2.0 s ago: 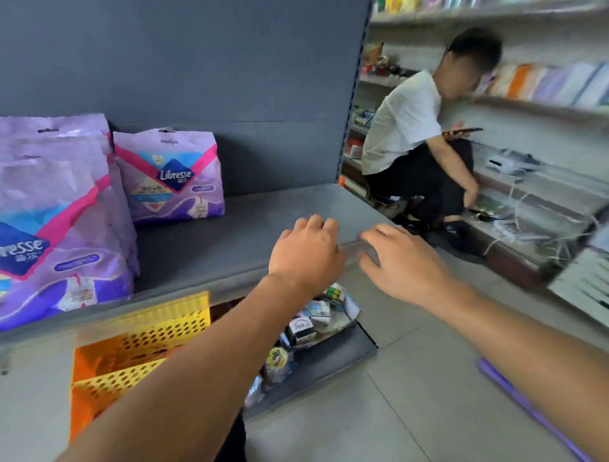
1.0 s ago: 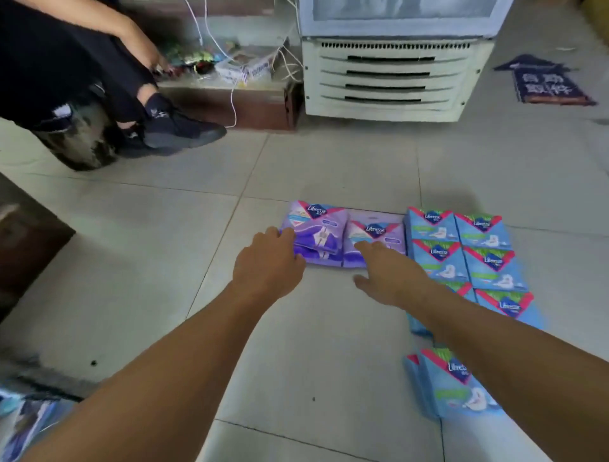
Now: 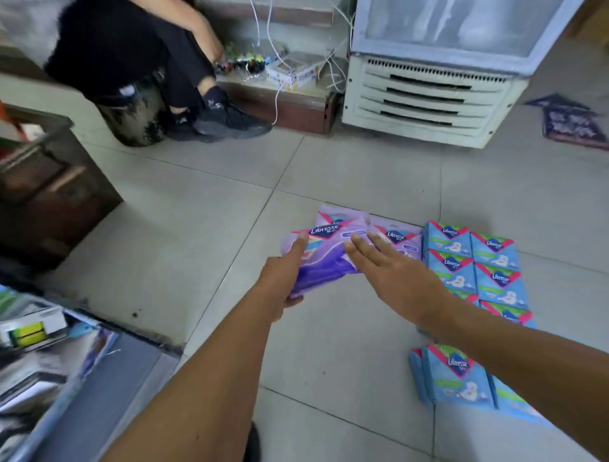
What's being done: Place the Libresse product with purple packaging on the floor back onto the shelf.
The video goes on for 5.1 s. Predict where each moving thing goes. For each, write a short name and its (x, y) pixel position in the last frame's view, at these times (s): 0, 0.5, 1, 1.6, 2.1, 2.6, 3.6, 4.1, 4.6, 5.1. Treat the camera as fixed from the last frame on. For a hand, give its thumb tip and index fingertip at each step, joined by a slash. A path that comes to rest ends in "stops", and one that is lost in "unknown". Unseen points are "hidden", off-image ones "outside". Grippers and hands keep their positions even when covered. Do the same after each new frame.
purple Libresse pack: (341, 214) (341, 214) (341, 214) (341, 214) (341, 214) (341, 214) (341, 214) (341, 214) (321, 233) (192, 173)

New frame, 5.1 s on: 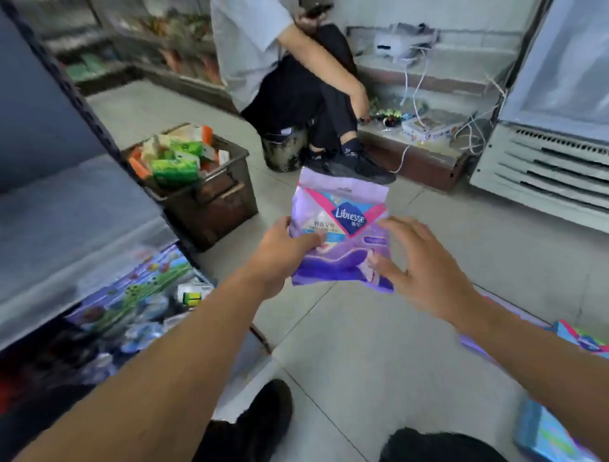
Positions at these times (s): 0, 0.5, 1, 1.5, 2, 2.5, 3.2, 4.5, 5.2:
purple Libresse pack: (490, 329) (490, 329) (490, 329) (490, 329) (490, 329) (490, 329) (490, 329) (350, 249) outside
left hand: (330, 239)/(316, 232) outside unknown
right hand: (371, 253)/(377, 225) outside outside outside outside outside (506, 341)/(508, 305) (373, 298)/(362, 259) outside

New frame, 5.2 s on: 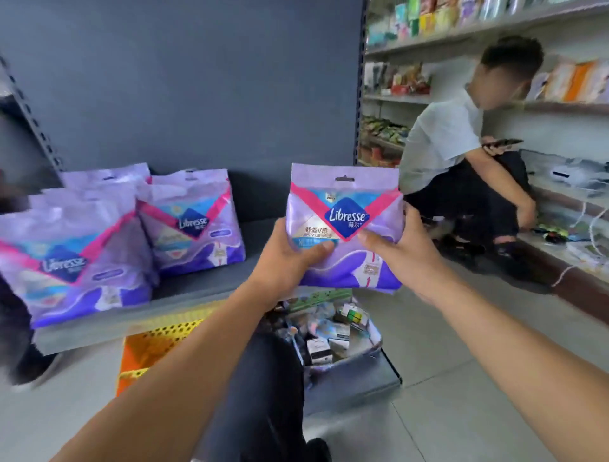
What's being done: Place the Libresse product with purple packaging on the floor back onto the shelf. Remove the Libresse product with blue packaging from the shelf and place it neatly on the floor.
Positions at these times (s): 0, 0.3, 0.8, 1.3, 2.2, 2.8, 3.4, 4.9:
purple Libresse pack: (344, 227) (218, 228) (180, 238) (182, 239) hidden hidden hidden hidden
blue Libresse pack: outside outside outside outside outside outside outside (540, 291)
left hand: (337, 244)/(310, 228) (214, 243)/(185, 237) (180, 285)/(174, 265) (190, 282)/(183, 263) (558, 341)/(550, 316) outside outside (510, 285)/(504, 259)
right hand: (356, 232)/(381, 201) (237, 235)/(255, 211) (202, 240)/(218, 226) (217, 247)/(235, 220) (606, 371)/outside outside outside (566, 300)/(578, 287)

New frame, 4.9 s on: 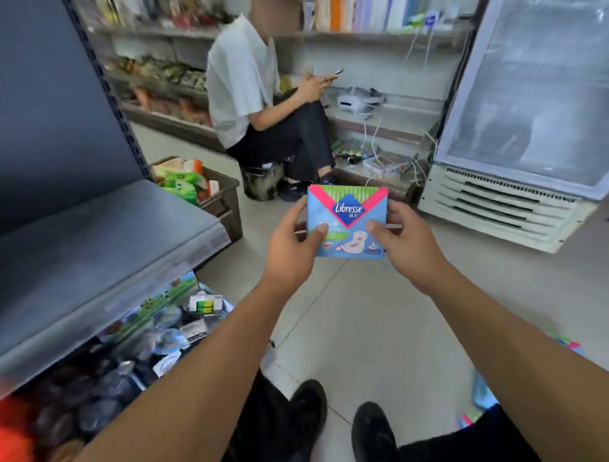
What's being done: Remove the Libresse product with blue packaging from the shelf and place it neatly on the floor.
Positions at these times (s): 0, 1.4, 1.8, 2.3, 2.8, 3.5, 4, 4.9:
blue Libresse pack: (347, 222) (97, 160) (93, 158) (94, 158) (71, 137) stops
blue Libresse pack: (475, 433) (475, 433) (475, 433) (475, 433) (475, 433) (475, 433) (488, 432) (468, 357)
left hand: (325, 224)/(314, 198) (96, 188)/(81, 158) (100, 185)/(70, 160) (98, 184)/(80, 173) (159, 186)/(150, 170) (451, 321)/(442, 306) (475, 417)/(462, 407) (455, 348)/(449, 335)
right hand: (368, 221)/(374, 205) (129, 173)/(116, 156) (120, 171)/(112, 156) (124, 171)/(125, 158) (182, 186)/(180, 169) (491, 336)/(491, 319) (514, 445)/(520, 432) (490, 357)/(502, 351)

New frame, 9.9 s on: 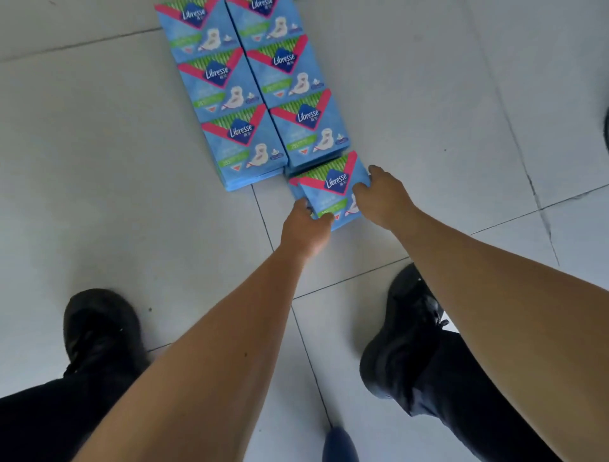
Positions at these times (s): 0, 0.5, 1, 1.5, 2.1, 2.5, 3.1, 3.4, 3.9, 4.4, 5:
blue Libresse pack: (334, 190) (278, 161) hidden hidden hidden hidden hidden hidden hidden hidden hidden
left hand: (329, 215)/(320, 207) (236, 188)/(226, 166) unknown
right hand: (363, 186)/(366, 189) (315, 154)/(338, 123) unknown

